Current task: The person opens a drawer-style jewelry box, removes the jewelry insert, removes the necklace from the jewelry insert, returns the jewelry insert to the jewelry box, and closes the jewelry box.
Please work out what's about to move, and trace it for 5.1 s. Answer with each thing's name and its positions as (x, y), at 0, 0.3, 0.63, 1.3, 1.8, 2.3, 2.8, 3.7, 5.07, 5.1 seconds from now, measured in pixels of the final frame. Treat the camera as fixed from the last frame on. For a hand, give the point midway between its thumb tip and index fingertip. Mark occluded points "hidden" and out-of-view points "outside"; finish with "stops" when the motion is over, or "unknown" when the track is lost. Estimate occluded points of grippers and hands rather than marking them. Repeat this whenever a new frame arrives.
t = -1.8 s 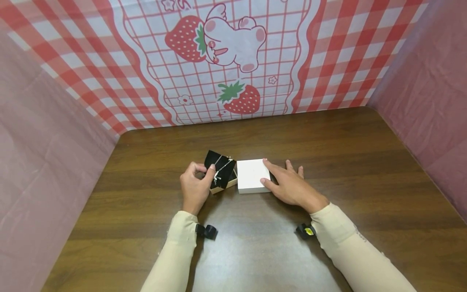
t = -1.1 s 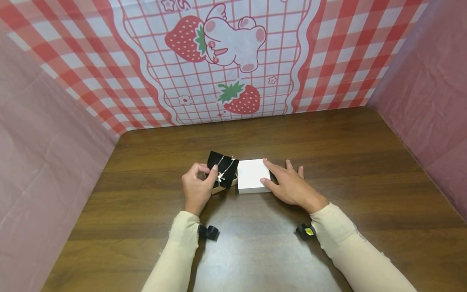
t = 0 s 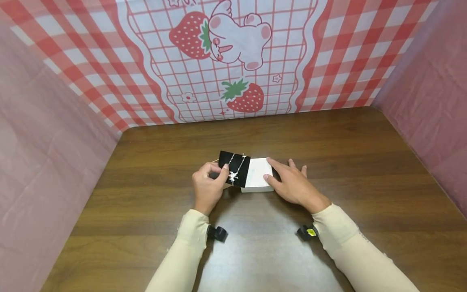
black velvet jewelry insert: (233, 169) (237, 169) (240, 170) (242, 170) (248, 173) (250, 174) (251, 176) (249, 176) (247, 179) (247, 179)
silver necklace: (235, 171) (239, 172) (242, 172) (244, 172) (248, 176) (250, 177) (250, 178) (249, 181) (245, 182) (245, 182)
left hand: (229, 170) (232, 170) (236, 172) (239, 171) (243, 174) (245, 175) (245, 176) (245, 176) (239, 177) (238, 177)

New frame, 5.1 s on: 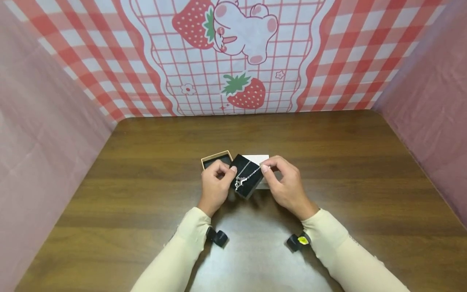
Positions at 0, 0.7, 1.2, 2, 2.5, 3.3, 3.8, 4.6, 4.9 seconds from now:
black velvet jewelry insert: (246, 175) (244, 175) (242, 176) (241, 175) (240, 175) (238, 171) (236, 168) (233, 164) (233, 162)
silver necklace: (244, 178) (243, 177) (240, 178) (239, 177) (239, 177) (237, 175) (236, 172) (237, 170) (237, 168)
left hand: (237, 173) (235, 173) (233, 173) (231, 172) (229, 173) (227, 170) (226, 168) stops
right hand: (266, 167) (267, 168) (265, 169) (264, 169) (266, 173) (263, 174) (261, 174) stops

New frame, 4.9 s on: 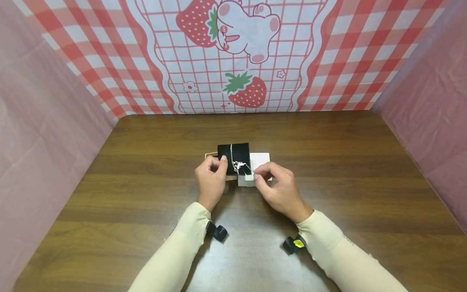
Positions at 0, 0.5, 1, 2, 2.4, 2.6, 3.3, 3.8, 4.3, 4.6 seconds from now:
silver necklace: (239, 165) (238, 165) (239, 168) (243, 174) (244, 175) (244, 174) (246, 173) (247, 173) (251, 171) (258, 167)

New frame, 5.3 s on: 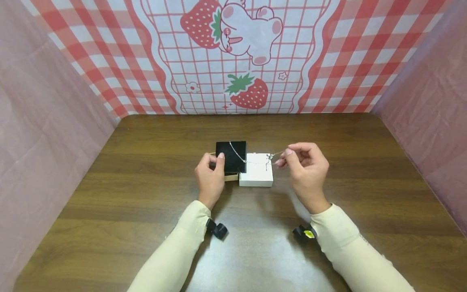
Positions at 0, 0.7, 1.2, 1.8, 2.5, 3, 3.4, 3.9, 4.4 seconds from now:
silver necklace: (264, 160) (281, 164) (280, 163) (287, 163) (294, 166) (298, 169) stops
right hand: (292, 149) (304, 142) (303, 143) (308, 139) (317, 137) (320, 136) (319, 136) (317, 138) (316, 139)

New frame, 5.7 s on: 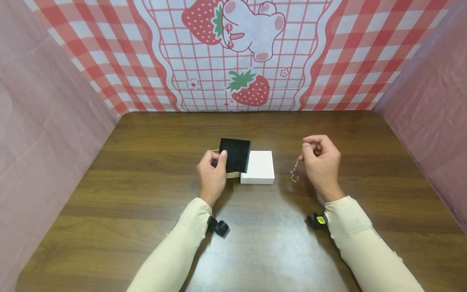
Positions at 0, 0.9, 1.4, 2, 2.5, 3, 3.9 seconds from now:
right hand: (309, 142) (307, 145) (305, 148) (302, 153) (301, 153) (301, 154) (286, 160)

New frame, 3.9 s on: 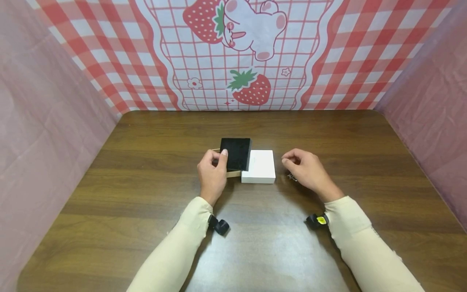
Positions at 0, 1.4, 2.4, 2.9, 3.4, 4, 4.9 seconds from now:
black velvet jewelry insert: (235, 154) (233, 154) (220, 153) (220, 154) (223, 156) stops
left hand: (229, 155) (227, 155) (213, 151) (214, 152) (216, 153) stops
right hand: (287, 159) (275, 166) stops

